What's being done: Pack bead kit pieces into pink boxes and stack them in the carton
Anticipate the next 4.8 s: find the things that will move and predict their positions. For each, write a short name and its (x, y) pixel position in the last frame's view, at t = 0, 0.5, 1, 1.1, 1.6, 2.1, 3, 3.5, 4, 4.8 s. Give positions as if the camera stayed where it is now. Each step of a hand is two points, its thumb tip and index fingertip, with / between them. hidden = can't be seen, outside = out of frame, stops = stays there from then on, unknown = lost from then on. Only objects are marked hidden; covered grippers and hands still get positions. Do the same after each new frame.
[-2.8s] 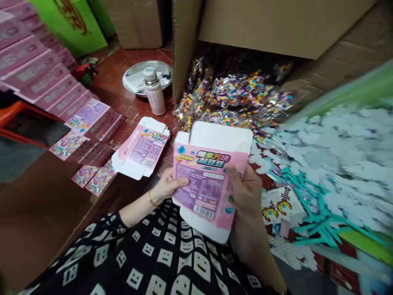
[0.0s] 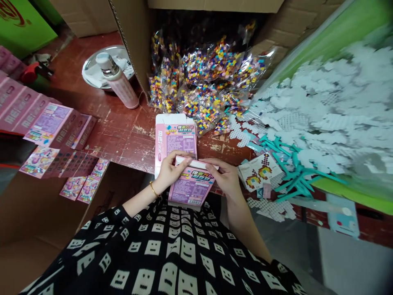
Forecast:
pink bead kit box: (192, 184) (192, 170) (213, 192) (198, 181) (199, 174) (174, 155) (172, 148) stops
bag of colored beads: hidden hidden hidden hidden hidden hidden (246, 143) (230, 156) (218, 158) hidden
white pegboard: hidden hidden hidden hidden hidden (249, 134) (255, 164) (230, 156) (217, 154) (210, 164)
pattern card: hidden hidden hidden hidden hidden hidden hidden hidden (268, 163) (219, 148)
left hand: (190, 161)/(188, 160) (180, 164)/(173, 160) (203, 201)/(205, 177) (203, 183)/(195, 158) (205, 166)/(197, 152) (189, 130)/(190, 116) (254, 138)/(244, 137) (231, 172)/(228, 157) (228, 160)/(221, 152) (229, 152)/(217, 144)
right hand: (206, 165)/(202, 163) (212, 191)/(215, 165) unknown

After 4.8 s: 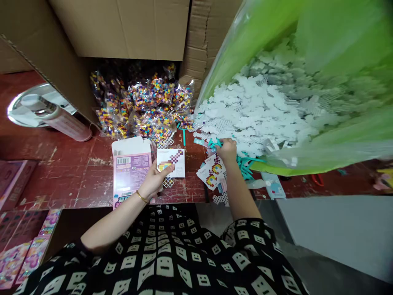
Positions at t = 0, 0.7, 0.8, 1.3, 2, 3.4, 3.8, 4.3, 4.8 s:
pink bead kit box: (131, 170) (131, 170) (131, 170) (131, 170) (136, 193) (148, 203) (153, 214) (155, 216) (156, 210)
white pegboard: (167, 179) (165, 157) (162, 160) (137, 144) (125, 157) hidden hidden hidden hidden
pattern card: (171, 163) (171, 164) (167, 165) (141, 163) (130, 165) hidden hidden hidden hidden
teal plastic tool: (215, 144) (178, 158) (172, 157) (147, 151) (138, 158) hidden hidden hidden hidden
left hand: (177, 165)/(170, 159) (168, 163)/(165, 154) (168, 168)/(163, 156) (140, 168)/(128, 151) (128, 179)/(126, 171) (130, 189)/(126, 176) (147, 197)/(137, 194) (144, 194)/(145, 196) (146, 185)/(145, 182)
right hand: (216, 143)/(216, 141) (190, 144)/(191, 138) (175, 150)/(177, 145) (138, 145)/(140, 140) (129, 156)/(129, 152) (164, 185)/(158, 173) (163, 196)/(168, 190) (165, 191)/(160, 187) (164, 192)/(159, 184)

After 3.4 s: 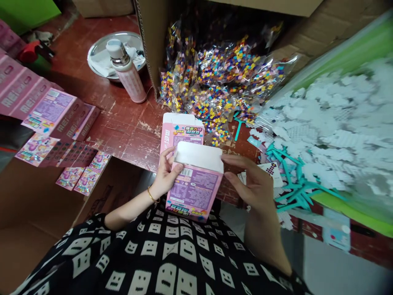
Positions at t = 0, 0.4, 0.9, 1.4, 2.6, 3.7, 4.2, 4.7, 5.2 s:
pink bead kit box: (193, 185) (195, 197) (198, 201) (199, 195) (221, 208) (201, 205) (200, 203) (199, 206) (208, 178)
left hand: (183, 165)/(178, 150) (195, 180)/(186, 172) (199, 177)/(195, 178) (200, 167)/(196, 163) (206, 239)/(205, 197) (204, 183)/(193, 171) (201, 179)/(195, 169) (198, 177)/(194, 180) (185, 188)/(182, 170)
right hand: (220, 176)/(218, 162) (210, 184)/(218, 182) (218, 182)/(210, 175) (214, 182)/(208, 171) (214, 245)/(215, 236) (219, 185)/(214, 171) (218, 182)/(214, 166) (218, 180)/(211, 176) (236, 165)/(239, 153)

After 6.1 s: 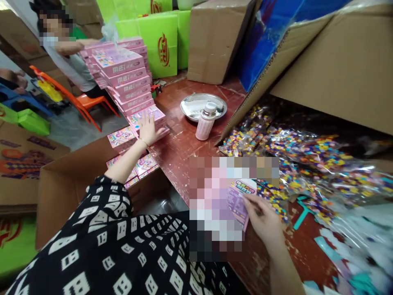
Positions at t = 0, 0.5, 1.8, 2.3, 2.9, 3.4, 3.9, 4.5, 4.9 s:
pink bead kit box: (236, 203) (237, 198) (237, 261) (242, 264) outside (221, 212) (223, 193) stops
bag of colored beads: hidden hidden (280, 219) (280, 219) (280, 219) (272, 211) (303, 232) (268, 226) (264, 239)
white pegboard: hidden hidden hidden hidden hidden hidden hidden (292, 229) (281, 232)
left hand: (168, 128)/(157, 115) (224, 217)/(220, 182) (255, 235)/(246, 234) (259, 256)/(253, 243) outside (237, 207)/(227, 187) (306, 246)/(305, 227) (294, 236)/(282, 224) (286, 260)/(274, 223)
right hand: (242, 197)/(241, 194) (250, 184)/(251, 189) (275, 255)/(269, 248) (266, 276)/(273, 256) outside (262, 209)/(282, 205) (351, 236)/(332, 228) (276, 255)/(286, 231) (348, 283)/outside

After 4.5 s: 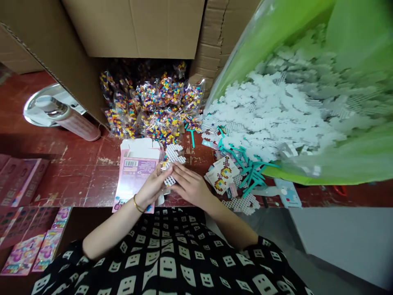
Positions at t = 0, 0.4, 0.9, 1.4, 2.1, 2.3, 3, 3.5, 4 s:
pink bead kit box: (136, 176) (136, 176) (136, 176) (136, 176) (136, 176) (136, 176) (136, 176) (141, 183) (149, 202)
bag of colored beads: (168, 170) (172, 180) (172, 182) (165, 172) hidden hidden hidden hidden hidden
white pegboard: (173, 162) (172, 169) (174, 172) (164, 164) (157, 171) (157, 164) (168, 157) (144, 139) hidden
pattern card: (226, 170) (224, 167) (231, 169) (202, 149) (158, 173) (159, 172) (164, 183) (140, 153) (133, 179)
teal plastic tool: (192, 136) (192, 136) (192, 136) (192, 136) (192, 140) (194, 141) (177, 169) (149, 146) hidden
left hand: (174, 167)/(172, 162) (176, 186)/(171, 165) (176, 184)/(172, 167) (165, 175)/(157, 159) (159, 172)/(152, 161) (160, 170)/(152, 158) (166, 187)/(162, 164) (137, 177)/(121, 163) (142, 186)/(140, 185)
right hand: (174, 187)/(168, 169) (212, 159)/(225, 155) (236, 161)/(238, 164) (203, 144)/(207, 143) (189, 143)/(196, 138) (182, 150)/(189, 150) (170, 167)/(177, 152) (138, 141)/(143, 131) (140, 182)/(147, 180)

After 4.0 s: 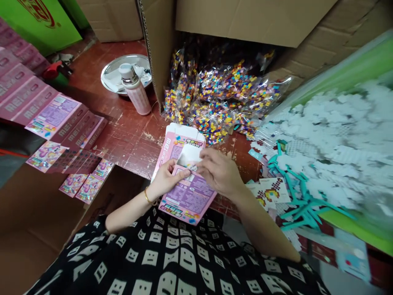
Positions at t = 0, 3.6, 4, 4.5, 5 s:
pink bead kit box: (189, 190) (195, 188) (183, 192) (207, 175) (200, 214)
small light blue packet: hidden hidden (256, 153) (304, 192) hidden
left hand: (191, 173)/(182, 170) (184, 206)/(174, 184) (183, 224)/(155, 195) (210, 210)/(184, 182) (202, 187)/(195, 186)
right hand: (194, 169)/(195, 168) (178, 226)/(184, 216) (255, 144)/(256, 152) (302, 175)/(286, 171) unknown

